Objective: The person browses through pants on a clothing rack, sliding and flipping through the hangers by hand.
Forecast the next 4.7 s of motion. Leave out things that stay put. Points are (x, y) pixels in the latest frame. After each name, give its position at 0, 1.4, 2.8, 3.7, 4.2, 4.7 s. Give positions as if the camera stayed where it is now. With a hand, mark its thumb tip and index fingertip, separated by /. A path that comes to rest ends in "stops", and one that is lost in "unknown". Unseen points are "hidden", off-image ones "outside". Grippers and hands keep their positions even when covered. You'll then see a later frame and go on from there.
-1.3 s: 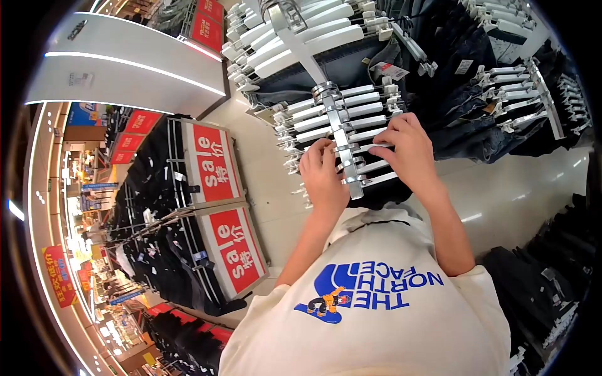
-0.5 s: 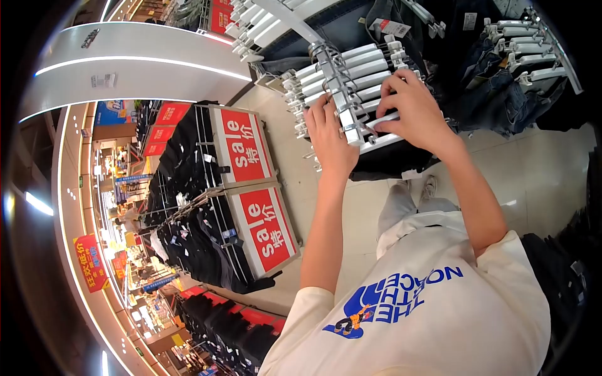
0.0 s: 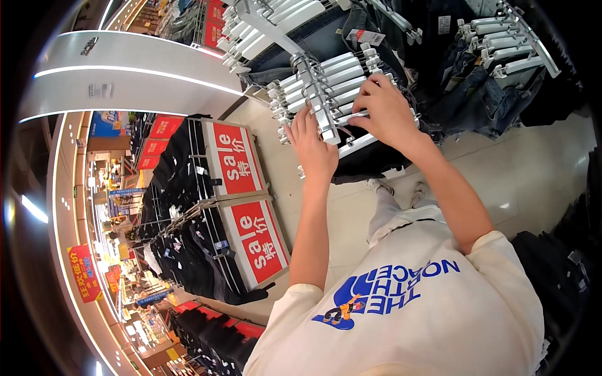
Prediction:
blue jeans on white clip hanger: (275, 28) (275, 28) (275, 28) (284, 20) (283, 24) (282, 13)
left hand: (323, 134)/(313, 108) (298, 80)/(297, 71) (264, 41)/(259, 34) (266, 38)/(267, 36) (266, 35)/(261, 30) (262, 25)/(254, 15)
right hand: (354, 120)/(360, 111) (362, 117)/(360, 101) (377, 119)/(374, 110) (377, 116)/(373, 107) (363, 63)/(355, 56) outside

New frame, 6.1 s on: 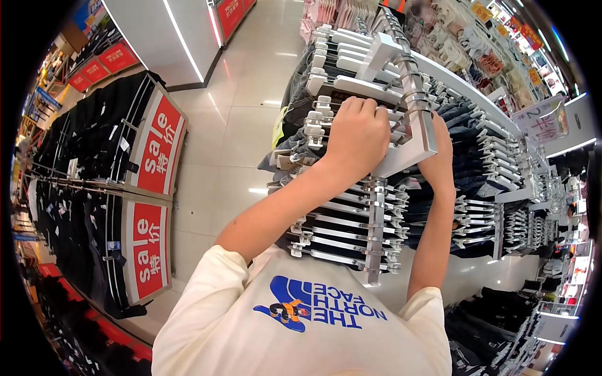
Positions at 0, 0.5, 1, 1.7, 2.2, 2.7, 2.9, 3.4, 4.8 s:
left hand: (383, 124)/(382, 112) (381, 116)/(370, 81) (382, 117)/(371, 91) (382, 115)/(371, 92) (382, 119)/(371, 97) (382, 119)/(373, 98) (381, 118)/(372, 97) (381, 117)/(374, 100) (382, 118)/(374, 101)
right hand: (410, 131)/(416, 115) (406, 131)/(413, 105) (404, 131)/(408, 111) (403, 130)/(403, 108) (403, 128)/(403, 110) (416, 102)/(413, 86) (417, 90)/(411, 83) (424, 82)/(402, 81) (404, 108)/(398, 91)

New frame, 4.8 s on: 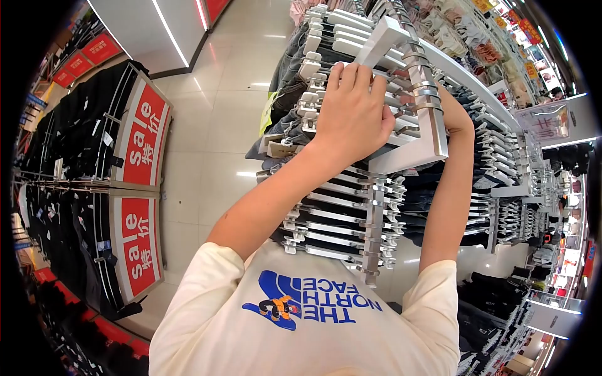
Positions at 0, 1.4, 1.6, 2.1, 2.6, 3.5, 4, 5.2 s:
blue jeans on white clip hanger: (373, 109) (397, 115) (397, 116) (398, 123) (395, 132) (410, 146) (402, 122) (407, 134)
gray jeans on white clip hanger: hidden (358, 183) (358, 183) (358, 183) (358, 183) (358, 183) (359, 181) (352, 167)
left hand: (384, 108)/(376, 90) (389, 113)/(387, 101) (387, 113)/(388, 97) (387, 120)/(385, 107) (377, 136)/(379, 118) (383, 145)/(374, 134) (376, 122)/(369, 113) (335, 202)/(347, 185)
right hand: (406, 97)/(400, 78) (407, 108)/(412, 83) (403, 103)/(410, 81) (403, 103)/(406, 83) (413, 131)/(416, 124) (433, 143)/(434, 138) (392, 197)/(393, 188) (372, 168)/(380, 164)

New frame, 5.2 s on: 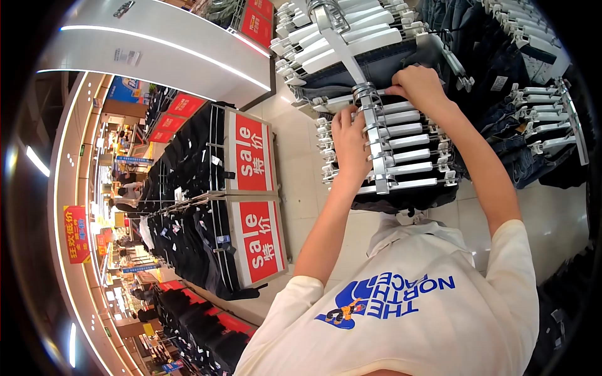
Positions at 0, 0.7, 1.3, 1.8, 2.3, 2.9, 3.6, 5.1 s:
dark pants on white clip hanger: (384, 159) (384, 159) (384, 159) (384, 159) (384, 159) (384, 159) (384, 159) (381, 145)
left hand: (364, 134)/(365, 115) (362, 130)/(363, 113) (361, 116)/(359, 119) (358, 122)/(353, 112) (361, 130)/(358, 111) (360, 138)/(362, 114) (366, 158)/(365, 139) (378, 153)/(366, 136)
right hand: (388, 92)/(398, 87) (399, 107)/(405, 95) (397, 107)/(405, 97) (396, 114)/(404, 99) (402, 127)/(405, 100) (401, 127)/(403, 100) (399, 143)/(403, 126) (402, 161)/(401, 127)

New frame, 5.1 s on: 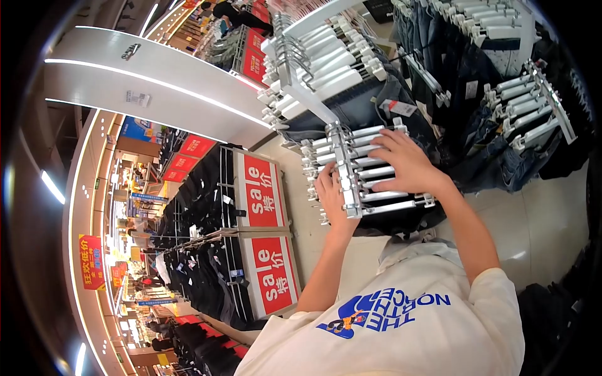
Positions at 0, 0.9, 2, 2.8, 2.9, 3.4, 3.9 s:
dark pants on white clip hanger: (359, 175) (362, 187) (363, 184) (349, 188) (351, 187) stops
left hand: (356, 182)/(343, 168) (350, 181)/(344, 172) (348, 177)/(343, 172) (341, 176)/(338, 173) (342, 175)/(340, 172) (356, 213)/(349, 194) (355, 212)/(350, 204)

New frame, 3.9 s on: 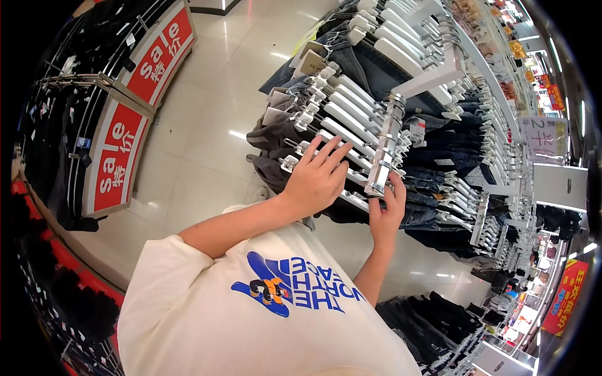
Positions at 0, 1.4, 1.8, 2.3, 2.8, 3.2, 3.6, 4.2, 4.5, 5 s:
left hand: (340, 177)/(343, 166) (344, 168)/(353, 138) (346, 163)/(350, 132) (350, 152)/(345, 146) (354, 142)/(358, 120) (351, 143)/(357, 104) (354, 139)/(355, 107) (355, 139)/(356, 115) (354, 138)/(354, 115) (350, 132)/(370, 93)
right hand: (373, 195)/(377, 181) (372, 193)/(381, 177) (375, 186)/(386, 164) (374, 188)/(384, 170) (376, 162)/(386, 149) (381, 166)/(389, 141) (379, 160)/(388, 134) (379, 157)/(389, 136) (375, 149)/(390, 133) (377, 138)/(399, 119)

